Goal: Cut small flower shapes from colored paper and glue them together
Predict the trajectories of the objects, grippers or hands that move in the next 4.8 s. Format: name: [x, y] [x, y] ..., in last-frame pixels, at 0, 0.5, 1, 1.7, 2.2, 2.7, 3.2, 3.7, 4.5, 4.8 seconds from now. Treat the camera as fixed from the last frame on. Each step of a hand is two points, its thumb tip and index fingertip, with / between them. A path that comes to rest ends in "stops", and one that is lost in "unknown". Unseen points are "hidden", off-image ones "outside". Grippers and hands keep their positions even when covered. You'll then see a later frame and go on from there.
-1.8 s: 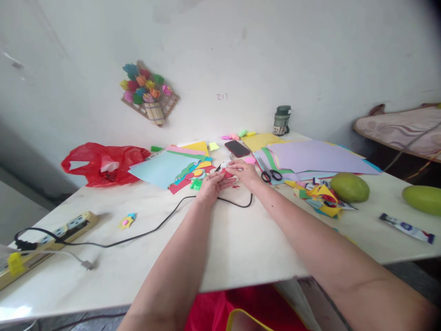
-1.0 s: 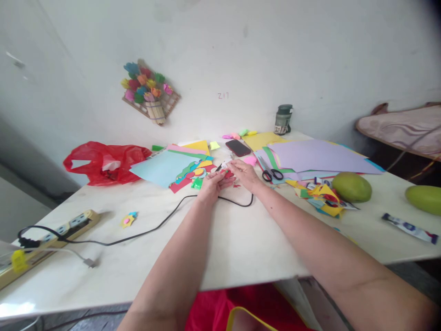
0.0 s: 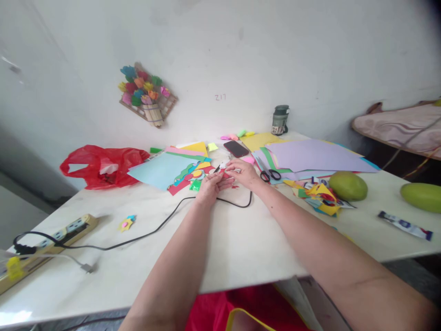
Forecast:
white hot glue gun: [228, 165] [228, 165] [228, 165] [228, 165] [228, 165] [235, 166] [230, 163] [234, 149] [236, 161] [238, 163]
small red paper flower: [226, 174] [218, 171] stops
left hand: [225, 174]/[226, 175] [217, 168]/[216, 171] [216, 167]/[213, 172] [217, 169]/[215, 172] stops
right hand: [227, 171]/[226, 172] [235, 168]/[237, 168] [226, 173]/[229, 173] [233, 179]/[231, 180] [235, 177]/[235, 179] [242, 168]/[239, 165] [237, 166]/[233, 165] [237, 155]/[237, 146] [237, 173]/[240, 177] [239, 174]/[242, 177]

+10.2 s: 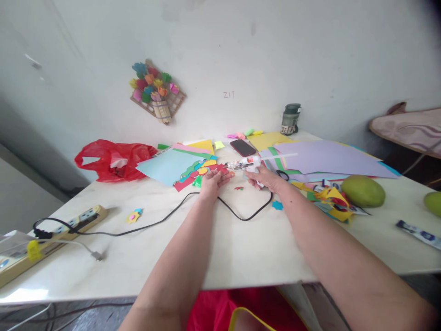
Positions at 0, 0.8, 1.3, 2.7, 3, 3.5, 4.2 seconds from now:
white hot glue gun: [249, 164] [249, 164] [248, 164] [248, 163] [249, 161] [250, 159] [237, 169]
right hand: [241, 174]/[251, 180] [240, 174]/[251, 181] [240, 175]/[251, 182] [241, 174]/[250, 180] [242, 172]/[249, 178] [248, 168]/[250, 166] [243, 172]/[242, 164]

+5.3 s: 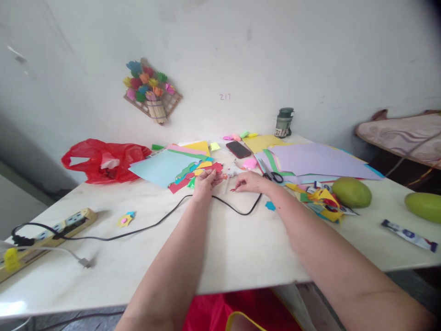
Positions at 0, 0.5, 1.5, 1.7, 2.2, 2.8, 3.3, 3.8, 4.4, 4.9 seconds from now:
right hand: [237, 190]/[235, 189] [235, 181]/[236, 182] [235, 165]/[239, 173] [235, 165]/[239, 172] [232, 172]/[237, 173] [234, 165]/[240, 176] [235, 165]/[239, 175] [234, 166]/[238, 173] [231, 169]/[237, 176] [232, 170]/[237, 174]

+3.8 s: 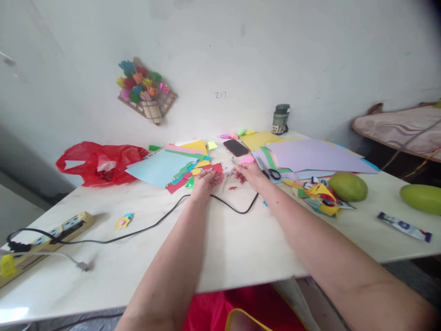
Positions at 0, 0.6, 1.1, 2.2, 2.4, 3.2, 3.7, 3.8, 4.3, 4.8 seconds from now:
small red paper flower: [218, 169] [218, 170] [220, 171] [221, 171] [221, 171] [224, 173] stops
left hand: [217, 171]/[214, 173] [219, 170]/[215, 172] [221, 171]/[217, 173] [222, 172]/[218, 175] [222, 173]/[218, 175] [225, 175]/[221, 177] stops
right hand: [231, 164]/[235, 171] [228, 167]/[234, 174] [229, 169]/[234, 172] [229, 168]/[233, 166] [229, 167]/[233, 168] [227, 169]/[228, 170] [225, 171]/[226, 170] stops

